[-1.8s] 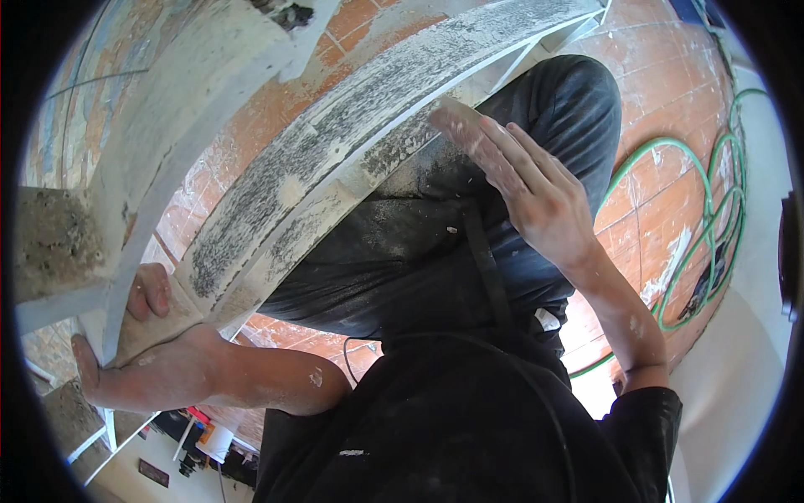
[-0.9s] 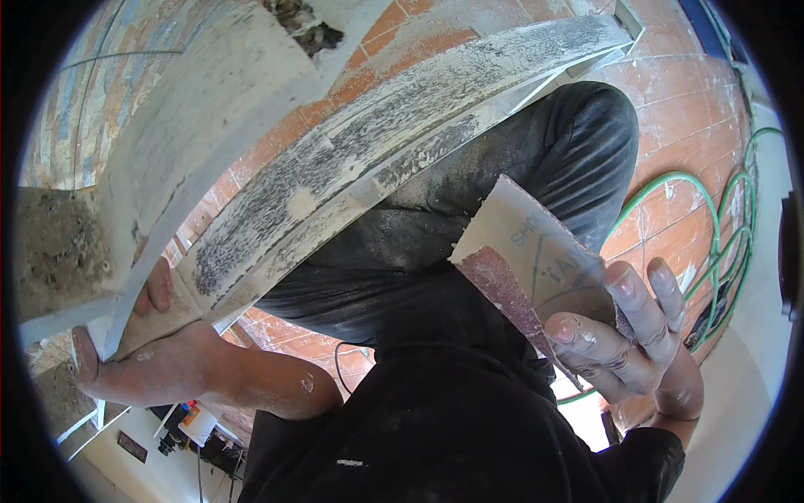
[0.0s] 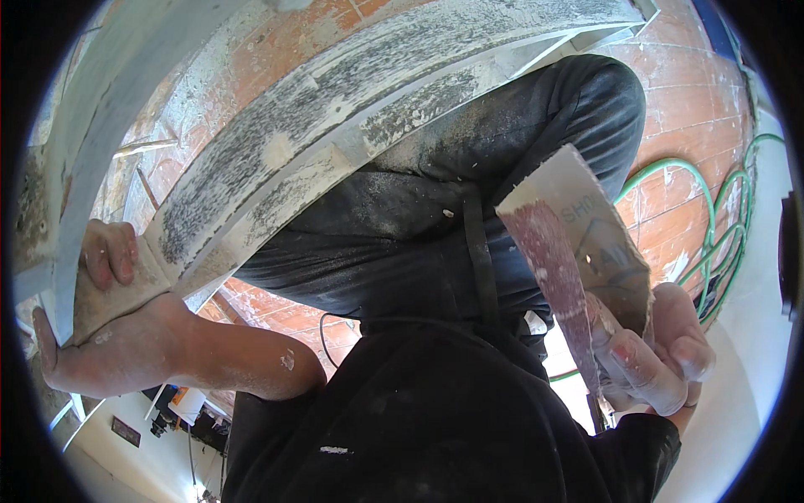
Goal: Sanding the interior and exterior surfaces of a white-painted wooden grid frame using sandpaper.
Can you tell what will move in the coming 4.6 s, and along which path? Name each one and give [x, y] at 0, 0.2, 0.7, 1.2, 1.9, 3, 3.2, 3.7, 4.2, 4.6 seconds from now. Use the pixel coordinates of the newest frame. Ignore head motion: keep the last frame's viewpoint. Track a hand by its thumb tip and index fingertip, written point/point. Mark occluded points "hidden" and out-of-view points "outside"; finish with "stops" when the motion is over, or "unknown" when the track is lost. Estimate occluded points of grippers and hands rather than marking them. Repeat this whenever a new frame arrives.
folded reddish sandpaper sheet: [575, 258] [574, 264] [565, 265] [368, 208] [417, 116] [467, 52] [451, 59] [456, 80] [445, 84] [446, 85]
white-painted wooden grid frame: [157, 214] [152, 222] [155, 244] [178, 216] [149, 206] [112, 248] [96, 259] [65, 221] [64, 221] [66, 240]
left hand: [44, 311]/[70, 236] [41, 313]/[66, 241] [49, 340]/[59, 250] [111, 400]/[105, 343] [108, 331]/[96, 295] [399, 58]/outside outside [417, 77]/outside [407, 92]/[379, 22] [420, 97]/[390, 46]
right hand: [583, 346]/[571, 345] [582, 341]/[572, 343] [564, 334]/[554, 337] [419, 252]/[398, 267] [418, 95]/[350, 85] [453, 100]/[409, 21] [443, 122]/[398, 35] [449, 140]/[432, 50] [444, 151]/[430, 59] [446, 151]/[434, 63]

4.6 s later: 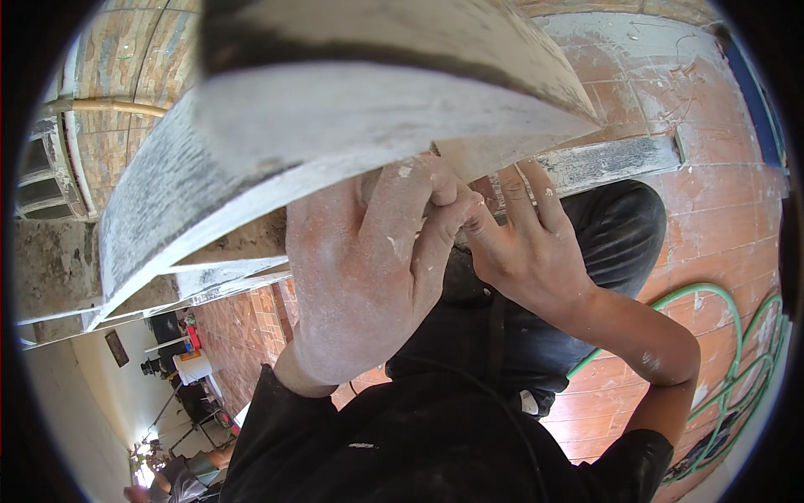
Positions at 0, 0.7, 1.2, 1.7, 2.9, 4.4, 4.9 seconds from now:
folded reddish sandpaper sheet: [487, 196] hidden hidden hidden [494, 231] hidden hidden
white-painted wooden grid frame: [270, 182] [277, 201] [294, 199] [309, 213] [286, 187] [202, 250] [222, 246]
left hand: [451, 202]/[436, 187] [477, 201]/[445, 174] [435, 234]/[427, 201] [449, 214]/[429, 198] [328, 111]/[254, 76] [271, 238]/[312, 265] [271, 235]/[291, 229]
right hand: [480, 235]/[482, 182] [481, 235]/[463, 192] [479, 229]/[465, 196] [486, 217]/[461, 194] [529, 288]/[489, 298] [397, 256]/[357, 234] [384, 262]/[366, 252]

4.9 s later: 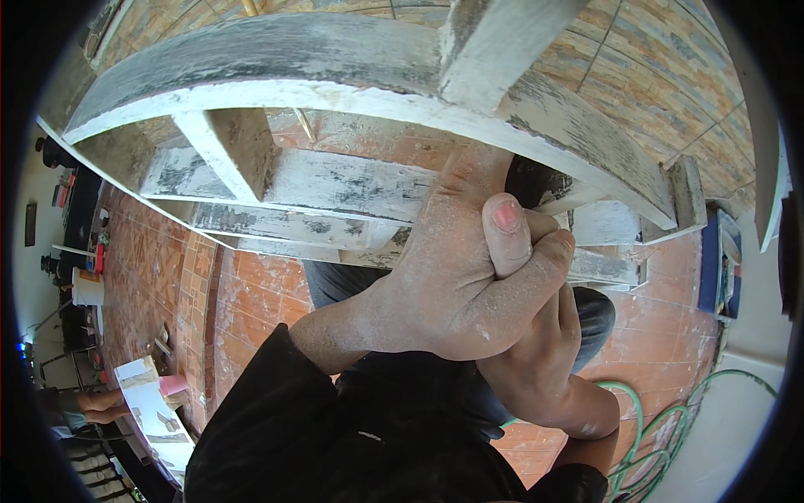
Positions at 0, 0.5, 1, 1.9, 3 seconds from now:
folded reddish sandpaper sheet: hidden [485, 266] [521, 265] [528, 268] [530, 264]
white-painted wooden grid frame: [383, 189] [539, 197] [468, 168] [460, 167] [437, 170]
left hand: [514, 225]/[501, 226] [559, 203]/[534, 171] [481, 63]/[494, 27] [497, 44]/[487, 55] [459, 7]/[471, 56]
right hand: [495, 282]/[500, 269] [486, 302]/[498, 294] [518, 286]/[525, 263] [523, 274]/[530, 258] [522, 265]/[525, 254]

